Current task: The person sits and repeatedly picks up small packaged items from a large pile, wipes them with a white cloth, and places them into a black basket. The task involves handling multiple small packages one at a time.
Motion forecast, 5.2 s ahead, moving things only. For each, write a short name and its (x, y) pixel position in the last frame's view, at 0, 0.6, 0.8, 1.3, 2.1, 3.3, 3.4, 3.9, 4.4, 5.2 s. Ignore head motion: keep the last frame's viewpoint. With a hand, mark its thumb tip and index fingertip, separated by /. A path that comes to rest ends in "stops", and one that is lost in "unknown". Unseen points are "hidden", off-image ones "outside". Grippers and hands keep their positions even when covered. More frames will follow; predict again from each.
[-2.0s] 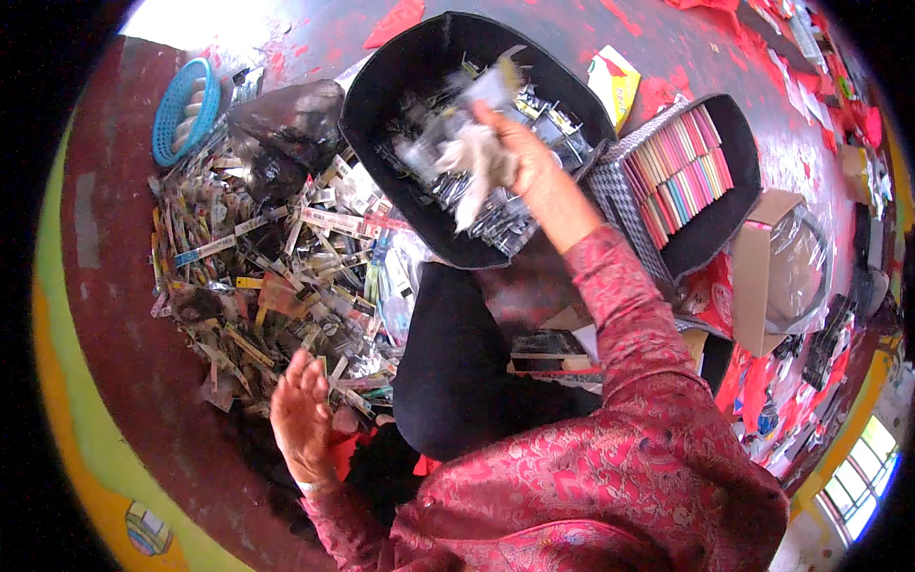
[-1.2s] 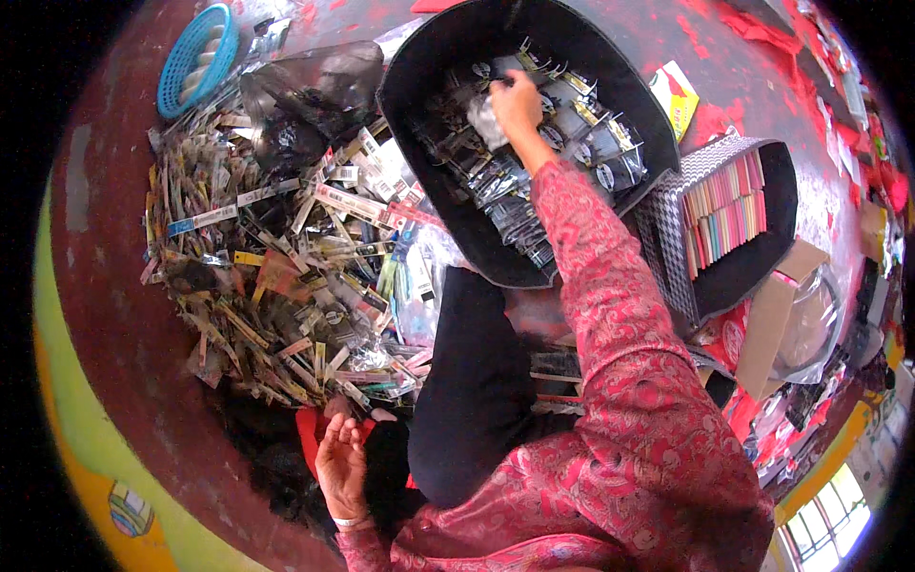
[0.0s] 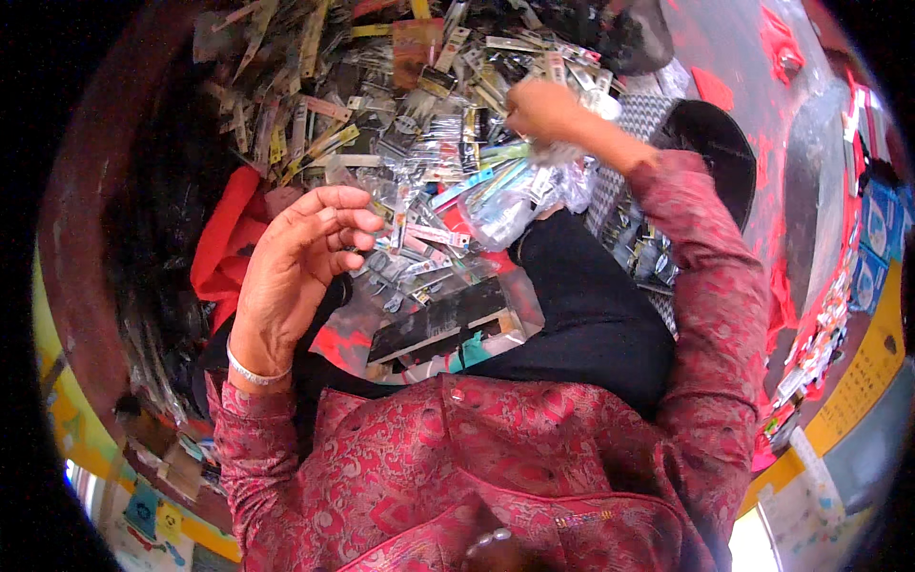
white wiping cloth: (572, 132) (541, 114) (599, 109) hidden hidden hidden hidden hidden (532, 150) (322, 194)
clear pen refill pack with black header: (450, 140) (448, 123) (424, 136) (326, 200) (346, 232) (341, 233) (331, 230) (314, 228) (324, 219) (365, 354)
clear pen refill pack with black header: hidden hidden hidden hidden (456, 116) (456, 116) (455, 115) (447, 179) (538, 91) hidden
left hand: (326, 209)/(359, 199) (314, 218)/(340, 210) (327, 215)/(350, 203) (339, 191)/(352, 180) (336, 206)/(365, 196) (328, 207)/(360, 198) (317, 201)/(349, 189) (298, 199)/(328, 184) (312, 193)/(339, 173) (379, 297)/(411, 216)
right hand: (514, 120)/(521, 111) (490, 125)/(492, 125) (532, 110)/(533, 108) (393, 253)/(393, 236) (482, 166)/(487, 157) (473, 126)/(477, 120) (478, 119)/(479, 116) (463, 189)/(466, 181) (530, 119)/(536, 126) (335, 182)/(320, 152)

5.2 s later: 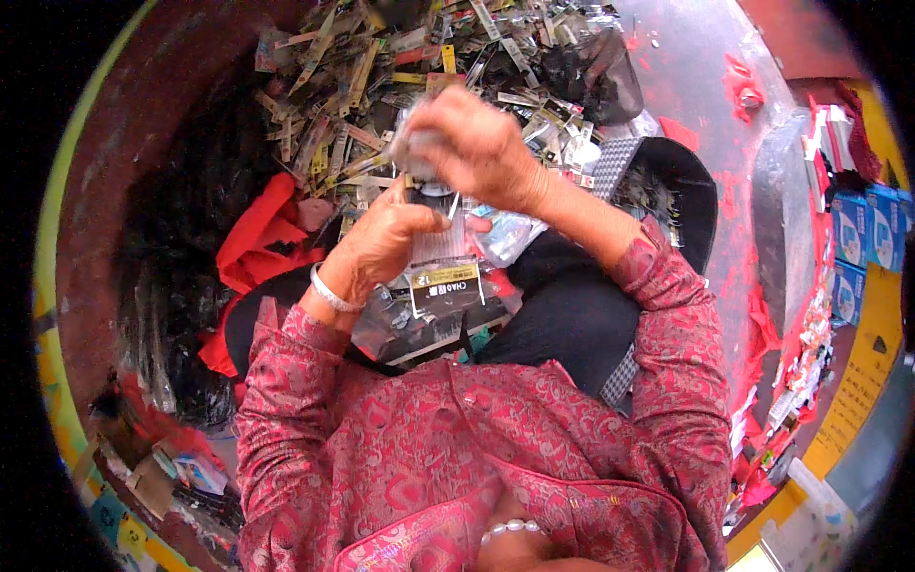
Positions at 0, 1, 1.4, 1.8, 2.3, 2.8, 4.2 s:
white wiping cloth: (417, 146) (417, 257) (388, 170) (361, 179) (497, 170) (452, 226) (402, 188)
clear pen refill pack with black header: (439, 236) (350, 161) (408, 186) (380, 170) (355, 143) (352, 126) (338, 123)
left hand: (443, 219)/(466, 179) (290, 115)/(360, 84) (346, 121)/(411, 107) (334, 111)/(405, 102) (289, 97)/(362, 62) (269, 98)/(363, 58) (353, 125)/(377, 90)
right hand: (427, 141)/(426, 118) (414, 229)/(415, 209) (414, 113)/(422, 78) (352, 200)/(362, 153) (496, 116)/(476, 150) (420, 174)/(408, 180) (410, 149)/(421, 139)

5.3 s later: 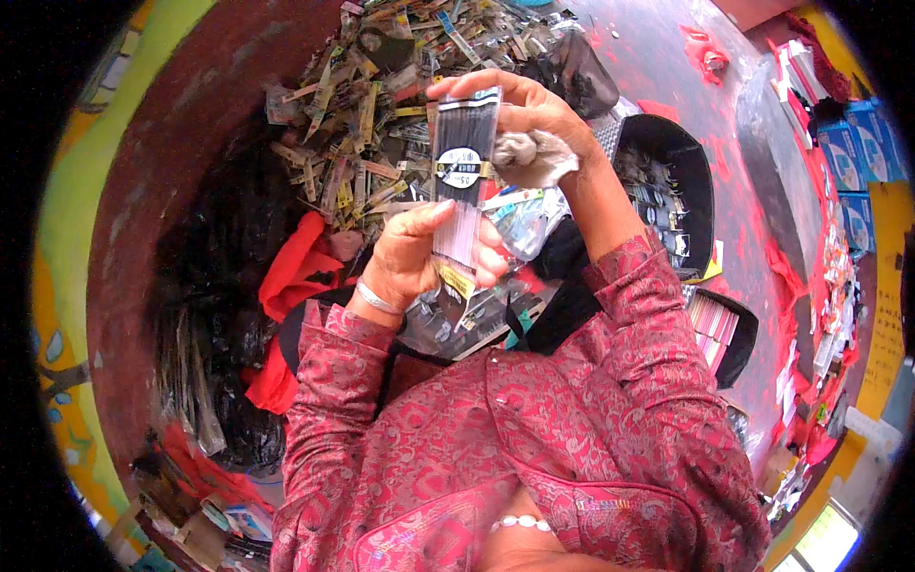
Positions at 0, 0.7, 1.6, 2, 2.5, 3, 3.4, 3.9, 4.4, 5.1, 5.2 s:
white wiping cloth: (533, 157) (520, 149) (490, 142) (397, 180) (441, 151) (504, 84) (440, 169) (433, 152) (534, 78) (536, 140) (538, 152)
clear pen refill pack with black header: (460, 189) (461, 198) (422, 171) (391, 156) (377, 146) (421, 161) (431, 167) (459, 196) (459, 190) (462, 199) (463, 203)
left hand: (430, 191)/(490, 230) (460, 191)/(481, 151) (408, 150)/(436, 128) (370, 143)/(407, 118) (345, 129)/(376, 96) (394, 138)/(426, 116) (408, 149)/(446, 139) (458, 219)/(467, 163) (455, 226)/(480, 161) (450, 230)/(480, 149) (446, 233)/(481, 152)
right hand: (489, 118)/(451, 85) (487, 102)/(491, 107) (480, 125)/(475, 114) (409, 193)/(411, 181) (439, 143)/(442, 130) (508, 83)/(515, 76) (451, 159)/(453, 146) (445, 152)/(442, 140) (525, 63)/(528, 54) (500, 104)/(501, 109) (499, 121)/(502, 126)

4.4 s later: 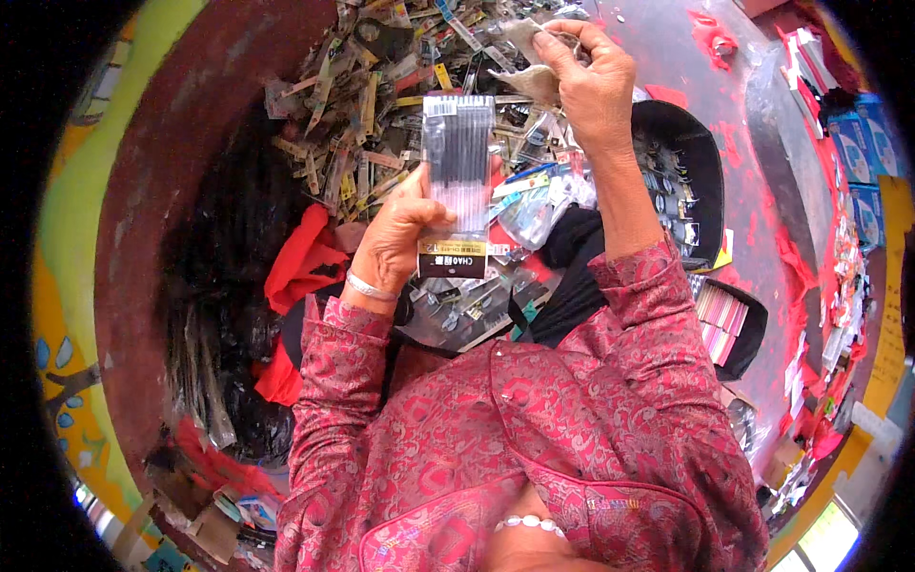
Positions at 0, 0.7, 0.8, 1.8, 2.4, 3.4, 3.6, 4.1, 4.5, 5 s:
white wiping cloth: (532, 64) (537, 129) (540, 141) (513, 151) (473, 205) (723, 214) (686, 253) (675, 242) hidden hidden
clear pen refill pack with black header: (457, 183) (465, 196) (466, 200) (345, 148) (432, 139) (752, 191) (695, 216) (662, 226) (628, 236) (624, 243)
left hand: (454, 221)/(479, 152) (446, 227)/(479, 140) (443, 230)/(479, 143) (373, 134)/(373, 102) (419, 156)/(409, 123) (458, 168)/(441, 131) (465, 171)/(449, 143) (468, 181)/(454, 165) (460, 191)/(448, 172) (460, 201)/(458, 184)
right hand: (523, 49)/(525, 40) (498, 93)/(500, 98) (497, 111)/(502, 115) (492, 113)/(492, 120) (408, 151)/(445, 157) (732, 183)/(729, 181) (689, 229)/(682, 229) (663, 222)/(662, 226) (629, 238)/(630, 239) (635, 249)/(637, 249)

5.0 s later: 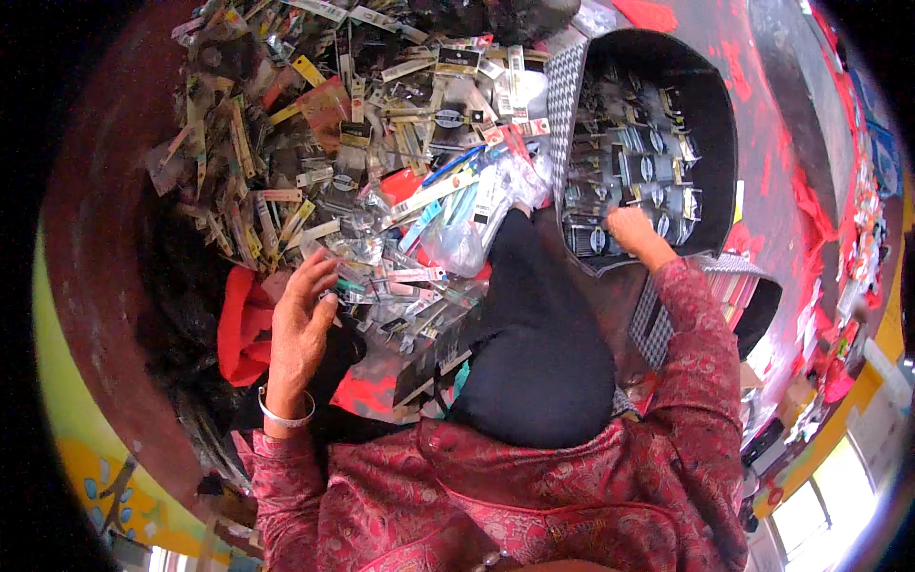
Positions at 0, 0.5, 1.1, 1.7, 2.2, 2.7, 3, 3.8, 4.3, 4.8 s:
white wiping cloth: hidden hidden (566, 107) (287, 314) (237, 400) (194, 194) (197, 302) (209, 379) (216, 403) (260, 233)
clear pen refill pack with black header: (596, 237) (572, 240) hidden hidden hidden hidden hidden hidden hidden hidden
clear pen refill pack with black header: (450, 110) (450, 110) (494, 84) (235, 374) (196, 306) (256, 372) (270, 402) (258, 342) (235, 360) (226, 393)
left hand: (331, 299)/(328, 262) (344, 318)/(349, 276) (292, 335)/(279, 282) (231, 406)/(273, 335) (174, 324)/(197, 278) (254, 407)/(250, 311) (292, 451)/(238, 333) (191, 342)/(215, 324) (238, 394)/(206, 306) (197, 433)/(176, 335)
right hand: (616, 225)/(619, 225) (480, 68)/(478, 32) (534, 81)/(539, 69) (204, 286)/(210, 245) (209, 385)/(219, 371) (122, 166)/(182, 132) (192, 296)/(192, 269) (211, 381)/(210, 372) (190, 407)/(198, 378) (207, 198)/(245, 183)

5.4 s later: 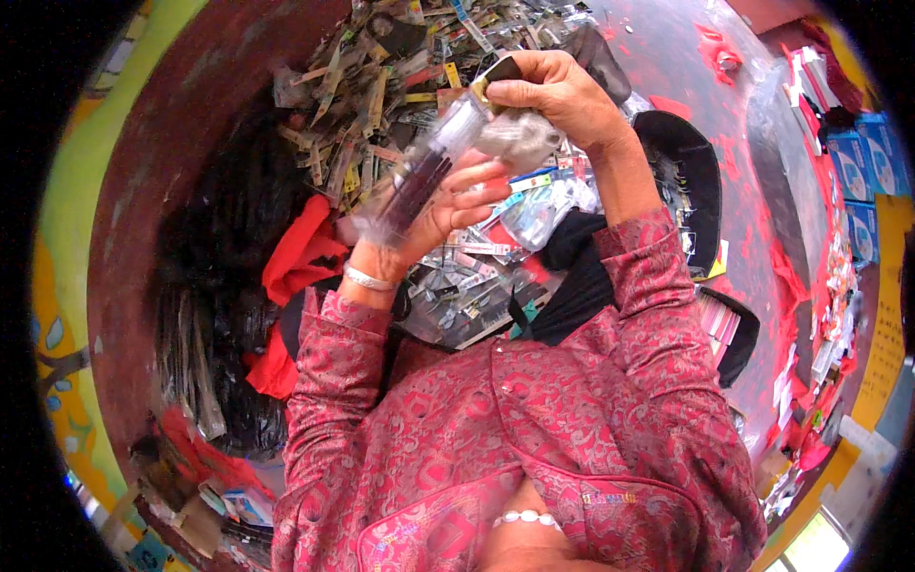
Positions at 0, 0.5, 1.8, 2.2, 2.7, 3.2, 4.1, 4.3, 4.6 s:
white wiping cloth: (518, 139) (543, 123) (407, 149) (427, 163) (474, 85) (490, 89) (527, 120) (498, 162) (476, 121)
clear pen refill pack with black header: (433, 157) (461, 161) (426, 145) (414, 131) (439, 145) (440, 149) (431, 133) (445, 131) (423, 113)
left hand: (417, 143)/(482, 143) (432, 154)/(486, 129) (371, 126)/(425, 111) (395, 137)/(424, 102) (399, 134)/(444, 111) (406, 131)/(454, 112) (403, 134)/(448, 93) (414, 150)/(453, 117) (395, 117)/(417, 97)
right hand: (489, 97)/(484, 98) (519, 71)/(519, 71) (413, 154)/(420, 124) (440, 159)/(435, 149) (481, 99)/(487, 86) (506, 91)/(507, 82) (525, 73)/(515, 80) (465, 112)/(462, 124) (474, 95)/(473, 92)

